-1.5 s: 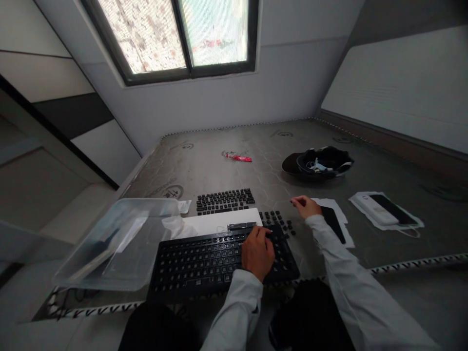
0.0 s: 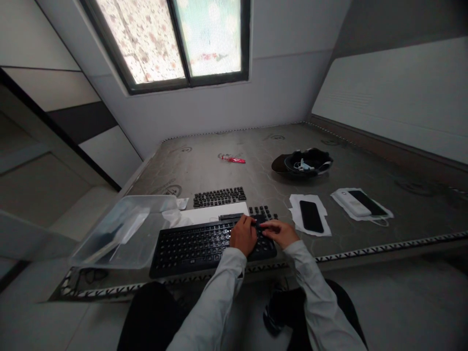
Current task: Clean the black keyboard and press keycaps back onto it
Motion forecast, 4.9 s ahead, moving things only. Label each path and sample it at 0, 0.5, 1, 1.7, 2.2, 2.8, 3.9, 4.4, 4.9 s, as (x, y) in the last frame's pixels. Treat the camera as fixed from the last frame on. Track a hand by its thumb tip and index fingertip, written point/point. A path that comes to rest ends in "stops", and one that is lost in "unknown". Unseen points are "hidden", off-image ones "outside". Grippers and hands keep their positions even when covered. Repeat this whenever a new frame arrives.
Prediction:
right hand: (263, 233)/(260, 226) (263, 230)/(262, 225) (261, 231)/(260, 227) (261, 231)/(260, 226) (261, 228)/(260, 226) (259, 228)/(262, 220) (259, 229)/(260, 220) (286, 220)/(285, 219) (281, 219)/(281, 218)

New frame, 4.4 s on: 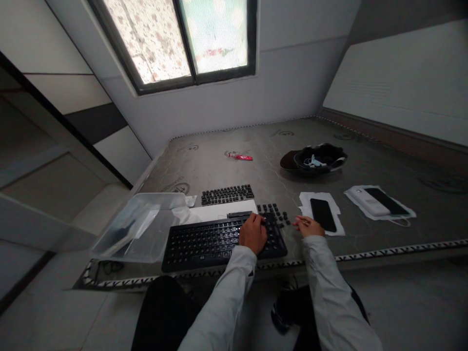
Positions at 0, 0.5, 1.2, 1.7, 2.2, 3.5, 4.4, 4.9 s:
black keycap: (285, 214) (285, 214) (285, 213) (291, 205) (285, 220) (271, 231) stops
right hand: (295, 218)/(294, 217) (290, 216)/(290, 216) (286, 212)/(285, 212) (294, 206)/(294, 205) (288, 220)/(286, 218) (273, 232)/(273, 232) stops

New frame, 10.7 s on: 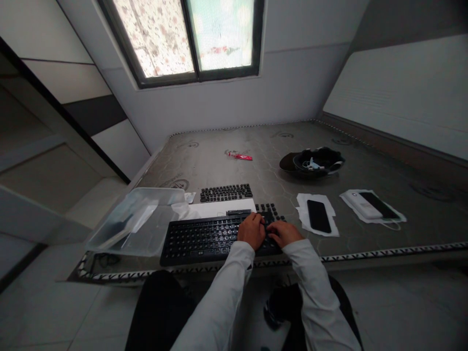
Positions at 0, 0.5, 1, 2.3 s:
right hand: (272, 235)/(268, 230) (273, 234)/(268, 230) (274, 234)/(269, 229) (269, 230)/(272, 219)

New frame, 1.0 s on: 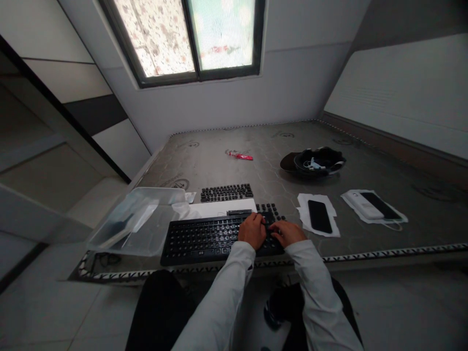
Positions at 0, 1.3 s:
right hand: (275, 234)/(270, 229) (270, 230)/(273, 219)

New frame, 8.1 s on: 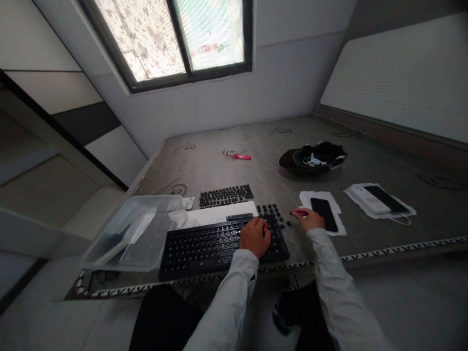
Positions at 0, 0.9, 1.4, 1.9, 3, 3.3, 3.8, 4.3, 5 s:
black keycap: (291, 213) (274, 240) (274, 240) hidden hidden hidden hidden hidden hidden
black keycap: (289, 223) (289, 223) (289, 223) (289, 223) (289, 223) (289, 223) (289, 223) (291, 223) (286, 233)
right hand: (292, 213)/(293, 213) (276, 241)/(276, 239) (276, 241)/(278, 234) (274, 241)/(277, 227) (288, 230)/(287, 229) (294, 232)/(293, 226) (291, 226)/(290, 218) (294, 224)/(294, 223) (288, 234)/(286, 231)

